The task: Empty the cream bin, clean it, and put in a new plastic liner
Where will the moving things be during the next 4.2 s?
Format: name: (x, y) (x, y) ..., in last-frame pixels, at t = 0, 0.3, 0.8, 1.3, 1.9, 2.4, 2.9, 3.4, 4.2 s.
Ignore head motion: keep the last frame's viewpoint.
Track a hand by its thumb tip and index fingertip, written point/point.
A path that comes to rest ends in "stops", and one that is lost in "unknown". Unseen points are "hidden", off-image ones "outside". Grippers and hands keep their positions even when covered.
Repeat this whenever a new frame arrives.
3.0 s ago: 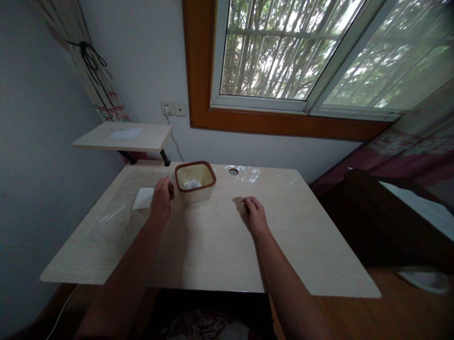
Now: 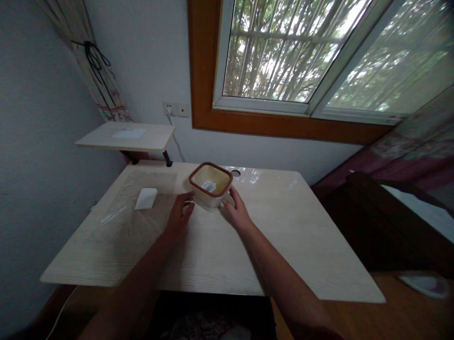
small cream bin: (211, 186) (209, 189) (210, 189) (213, 192) stops
brown bin rim ring: (211, 179) (209, 182) (210, 182) (213, 190) (214, 194) (213, 194) (214, 193) (214, 193) (215, 189)
clear plastic liner with paper scraps: (210, 181) (208, 184) (210, 184) (213, 190) stops
left hand: (192, 204)/(193, 194) (192, 200)/(193, 189) (200, 205)/(197, 189) (199, 208)/(196, 190) (198, 211)/(197, 194) (197, 211)/(197, 194) (198, 211)/(197, 193) stops
right hand: (224, 201)/(228, 183) (221, 206)/(226, 188) (217, 207)/(222, 188) (220, 209)/(225, 192) (220, 213)/(225, 196) stops

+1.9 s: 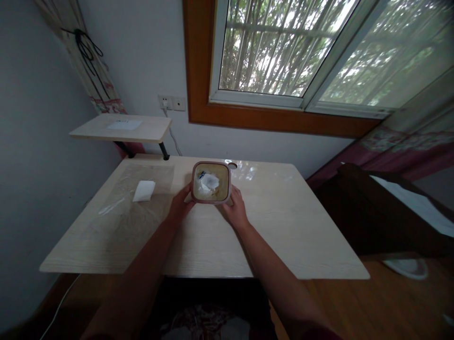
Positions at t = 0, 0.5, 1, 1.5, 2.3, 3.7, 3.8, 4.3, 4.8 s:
left hand: (197, 200)/(195, 184) (196, 200)/(195, 183) (196, 199)/(195, 183) (196, 199)/(195, 183) (199, 198)/(195, 185) (199, 196)/(197, 185) (199, 196)/(197, 184) (198, 196)/(193, 191) (200, 198)/(193, 195)
right hand: (218, 201)/(223, 185) (219, 201)/(222, 186) (219, 200)/(222, 185) (219, 200)/(223, 185) (220, 198)/(224, 185) (220, 198)/(224, 185) (220, 197)/(224, 186) (233, 190)/(233, 184) (213, 190)/(211, 187)

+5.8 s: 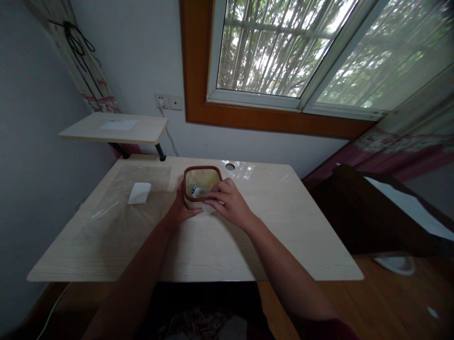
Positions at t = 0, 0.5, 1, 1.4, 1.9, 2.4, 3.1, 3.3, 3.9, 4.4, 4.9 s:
brown bin rim ring: (203, 183) (206, 175) (239, 168) (252, 183) (247, 193) stops
right hand: (205, 202)/(202, 199) (212, 191)/(209, 189) (243, 184)/(241, 182) (254, 197)/(252, 195) (249, 206)/(247, 203) (247, 208)/(246, 204) (248, 208)/(246, 204) (248, 208)/(246, 204) (249, 207)/(246, 202) (227, 202)/(226, 188) (222, 201)/(224, 188)

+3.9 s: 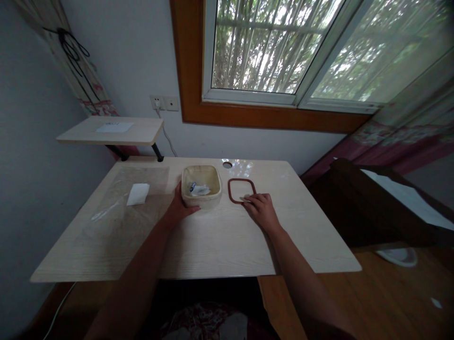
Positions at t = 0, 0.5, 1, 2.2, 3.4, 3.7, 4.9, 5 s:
left hand: (199, 209)/(183, 181) (199, 210)/(183, 180) (199, 208)/(185, 180) (186, 196)/(187, 196) (177, 188)/(178, 188) (177, 185)/(177, 185) (181, 186)/(178, 181) (180, 184)/(176, 179)
right hand: (245, 204)/(243, 198) (223, 198)/(221, 185) (218, 198)/(220, 185) (223, 193)/(221, 188) (230, 186)/(230, 182) (232, 183)/(233, 180) (230, 186)/(231, 182) (230, 187)/(231, 183)

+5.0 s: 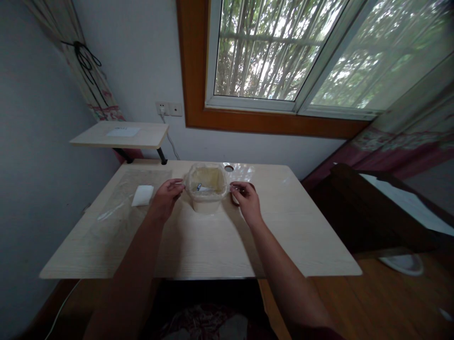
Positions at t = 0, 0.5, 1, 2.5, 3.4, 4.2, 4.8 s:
left hand: (185, 185)/(181, 181) (187, 180)/(181, 174) (186, 185)/(180, 183) (188, 182)/(180, 174) (188, 187)/(180, 179) (191, 190)/(190, 182) (191, 189)/(194, 188)
right hand: (232, 189)/(233, 185) (232, 188)/(233, 186) (234, 185)/(237, 184) (222, 182)/(224, 179) (218, 197)/(222, 187) (211, 199)/(209, 192) (218, 195)/(214, 193)

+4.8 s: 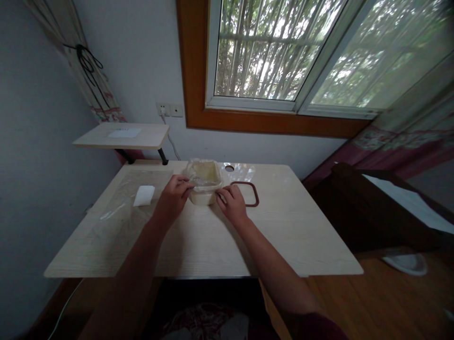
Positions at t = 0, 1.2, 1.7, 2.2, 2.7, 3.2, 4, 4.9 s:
left hand: (192, 189)/(195, 188) (196, 189)/(197, 189) (195, 188)/(196, 188) (193, 185)/(194, 187) (192, 183)/(192, 185) (189, 182)/(190, 184) (189, 167)/(191, 174) (185, 159)/(181, 162)
right hand: (218, 195)/(215, 193) (218, 194)/(215, 193) (225, 189)/(224, 188) (222, 180)/(223, 175) (225, 177)/(222, 176) (229, 174)/(227, 173) (221, 167)/(222, 165) (229, 159)/(232, 154)

